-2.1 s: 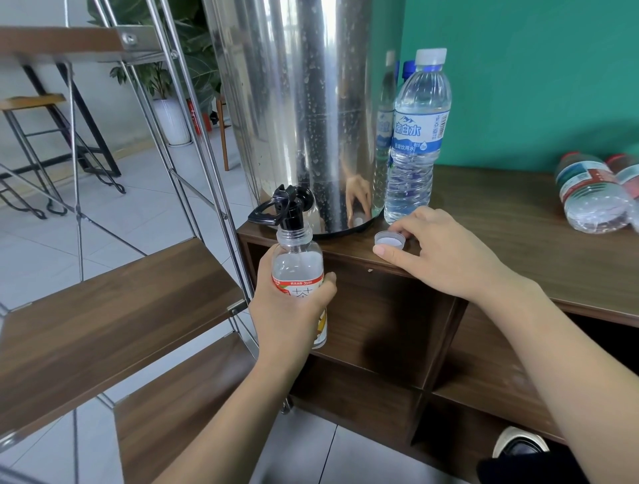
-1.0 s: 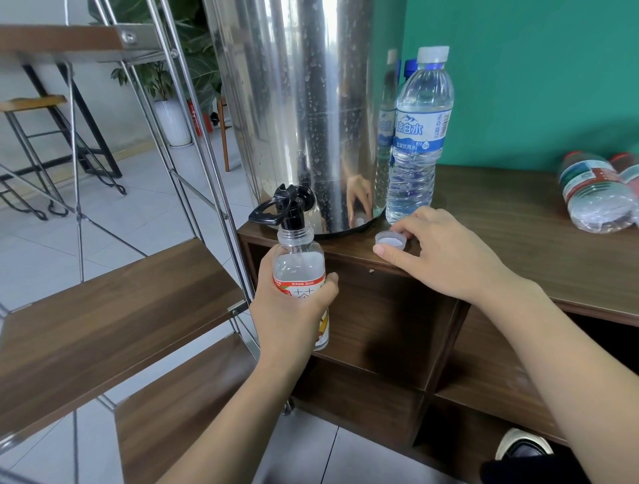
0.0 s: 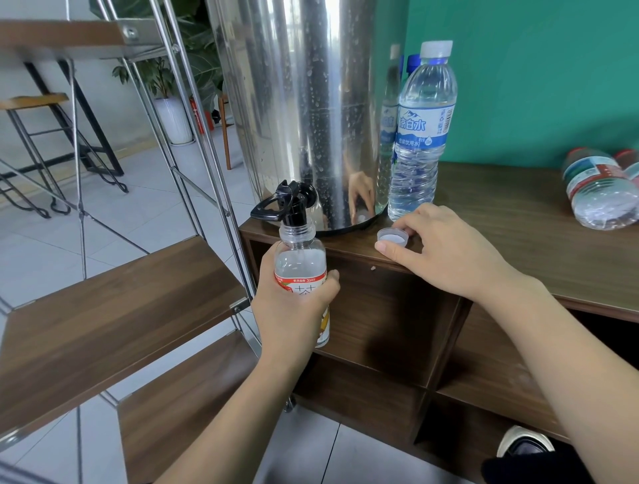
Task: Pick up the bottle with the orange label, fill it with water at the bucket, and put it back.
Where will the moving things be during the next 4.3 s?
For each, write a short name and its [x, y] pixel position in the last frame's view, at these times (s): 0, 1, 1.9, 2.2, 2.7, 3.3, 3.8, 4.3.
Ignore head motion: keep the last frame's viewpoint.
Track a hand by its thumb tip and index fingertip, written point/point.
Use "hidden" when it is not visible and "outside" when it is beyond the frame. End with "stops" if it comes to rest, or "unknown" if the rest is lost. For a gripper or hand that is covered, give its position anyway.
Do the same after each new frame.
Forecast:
right hand: [380, 241]/[391, 236] [376, 252]/[383, 241] [375, 259]/[383, 244] stops

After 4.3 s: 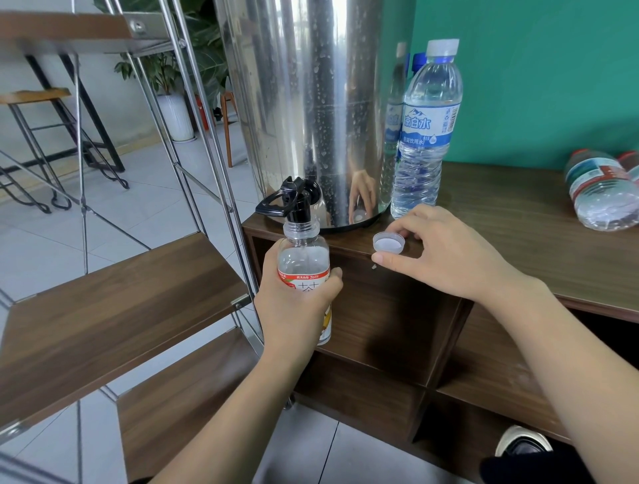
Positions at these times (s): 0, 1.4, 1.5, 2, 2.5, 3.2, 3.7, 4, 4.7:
right hand: [375, 255]/[385, 242] [377, 253]/[386, 242] [377, 255]/[386, 242] [376, 253]/[385, 240] [376, 255]/[384, 240] [375, 232]/[383, 211] [303, 218]/[311, 183] [283, 212]/[288, 191] [273, 210]/[279, 195]

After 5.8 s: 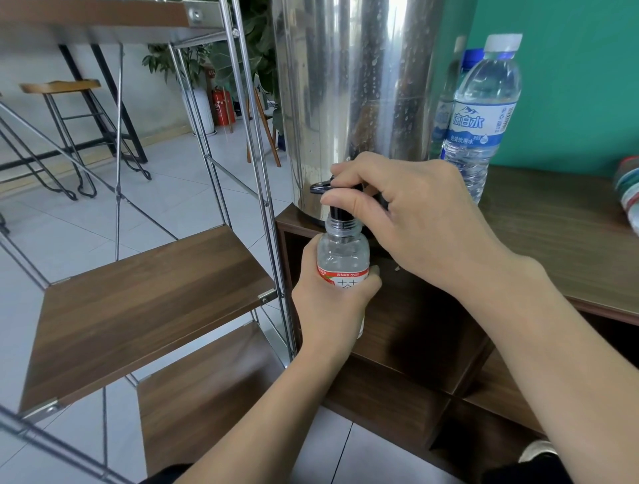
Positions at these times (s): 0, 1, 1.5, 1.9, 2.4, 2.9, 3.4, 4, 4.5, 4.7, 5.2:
orange-label tea bottle: [343, 279] [342, 285] [335, 301] [342, 317] [367, 333] [381, 340] [387, 338] [409, 349] [435, 333] [454, 273] [556, 189]
translucent white bottle cap: hidden hidden [411, 242] [387, 259] [400, 267] [418, 276] [425, 284] [454, 290] [468, 267] [487, 193] [586, 109]
black tap lever: [326, 187] [340, 156] stops
left hand: [377, 270]/[336, 234] [379, 274]/[338, 239] [373, 291]/[333, 256] [385, 312]/[343, 265] [412, 338]/[377, 280] [423, 354]/[393, 291] [427, 353]/[399, 288] [452, 371]/[428, 303] [487, 346]/[456, 289] [526, 282]/[473, 221] [628, 185]/[578, 149]
right hand: [333, 184]/[345, 187] [405, 235]/[427, 230] [399, 262]/[400, 237] [381, 281]/[369, 228] [404, 284]/[378, 248] [388, 278]/[425, 281] [414, 300]/[414, 284] [423, 280]/[457, 281] [503, 235]/[529, 276] [566, 233]/[577, 262] [629, 274]/[610, 262]

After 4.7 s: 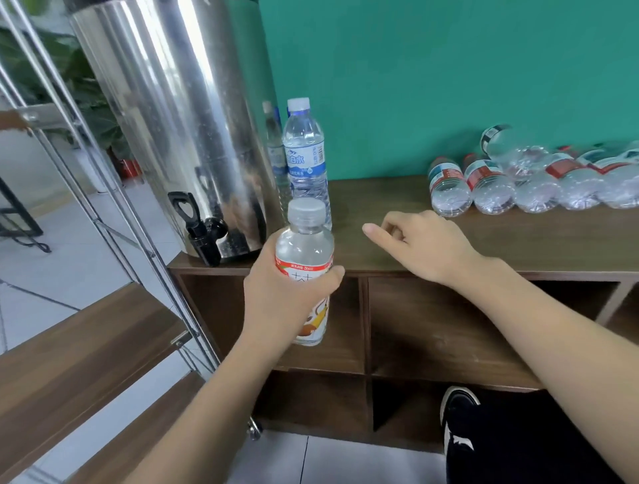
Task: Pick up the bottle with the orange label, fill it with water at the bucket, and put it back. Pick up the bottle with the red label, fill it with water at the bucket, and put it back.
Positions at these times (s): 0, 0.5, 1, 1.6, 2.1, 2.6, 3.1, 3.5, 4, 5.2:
orange-label tea bottle: [304, 273] [368, 195] [379, 191] [353, 170] [344, 166] stops
translucent white bottle cap: [307, 211] [365, 139] [379, 132] [351, 121] [340, 120] stops
red-label clear bottle: [448, 187] [448, 187] [448, 187] [448, 187] [448, 187] [449, 179] [395, 202] [352, 229] [333, 253] [239, 335]
red bottle cap: hidden hidden hidden hidden hidden hidden [408, 170] [384, 189] [392, 198] [271, 281]
left hand: [342, 268]/[304, 233] [400, 185]/[367, 167] [347, 249]/[333, 244] [338, 251]/[329, 250] [336, 252]/[329, 249] [335, 254]/[329, 250] [335, 258]/[327, 246] [370, 256]/[340, 218] [329, 293]/[303, 256] [273, 332]/[257, 291]
right hand: [366, 227]/[388, 243] [421, 244]/[421, 237] [394, 241]/[405, 216] [349, 210]/[369, 207] [347, 204]/[358, 202] [416, 189]/[430, 171] [382, 224]/[380, 206] [398, 217]/[395, 203] [384, 195]/[382, 199] [263, 280]/[272, 285]

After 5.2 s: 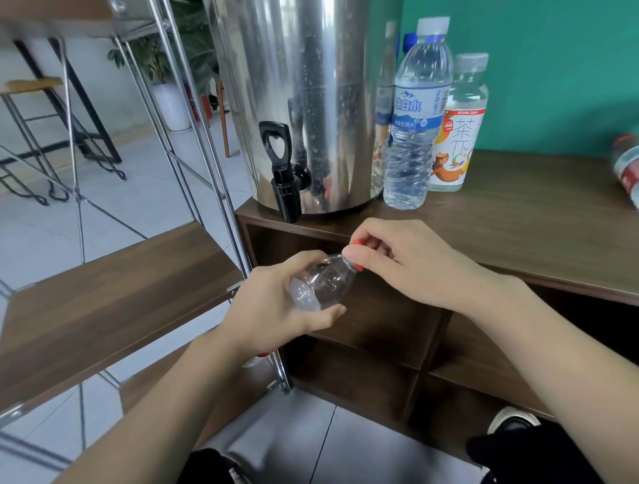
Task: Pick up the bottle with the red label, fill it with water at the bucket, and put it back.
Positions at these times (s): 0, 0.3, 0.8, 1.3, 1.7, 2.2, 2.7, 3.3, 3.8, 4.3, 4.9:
black tap lever: [276, 143] [276, 143] [276, 143] [276, 143] [275, 140] [257, 191] stops
red-label clear bottle: [300, 302] [295, 313] [306, 303] [295, 289] [298, 289] [299, 287] [298, 287] [302, 288] [306, 284] [307, 284] [301, 281]
red bottle cap: [357, 253] [357, 253] [377, 225] [401, 220] [401, 220] [401, 220] [401, 220] [403, 223] [388, 223] stops
left hand: [344, 310]/[330, 260] [337, 314]/[329, 263] [339, 295]/[316, 267] [325, 271]/[297, 249] [327, 264]/[299, 243] [327, 263]/[300, 243] [326, 263]/[301, 245] [330, 260]/[302, 242] [332, 255]/[304, 241] [331, 253]/[305, 241] [326, 253]/[300, 239]
right hand: [346, 250]/[351, 257] [358, 267]/[342, 246] [369, 241]/[383, 219] [372, 210]/[384, 192] [271, 142]/[280, 130] [261, 194]/[258, 173] [362, 206]/[363, 197] [380, 228]/[391, 223] [369, 229]/[380, 218] stops

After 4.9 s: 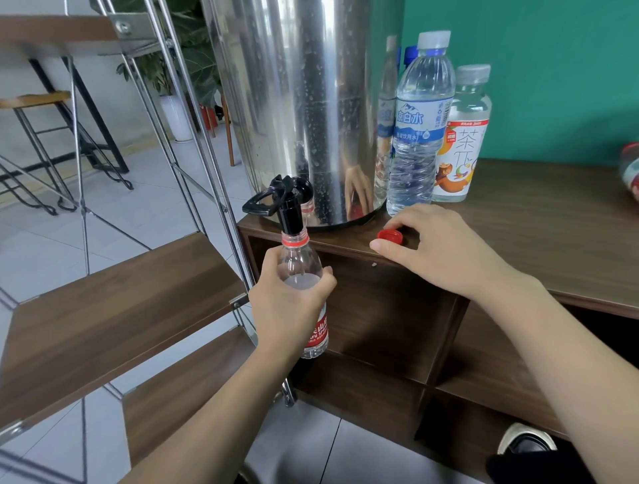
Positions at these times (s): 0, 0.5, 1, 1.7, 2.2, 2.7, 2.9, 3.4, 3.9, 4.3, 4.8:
right hand: [373, 242]/[384, 234] [373, 242]/[384, 236] [372, 242]/[392, 237] [372, 241]/[393, 237] [372, 241]/[392, 238] [372, 243]/[392, 236] [372, 243]/[392, 237] [369, 250]/[386, 240] [368, 255]/[385, 242] stops

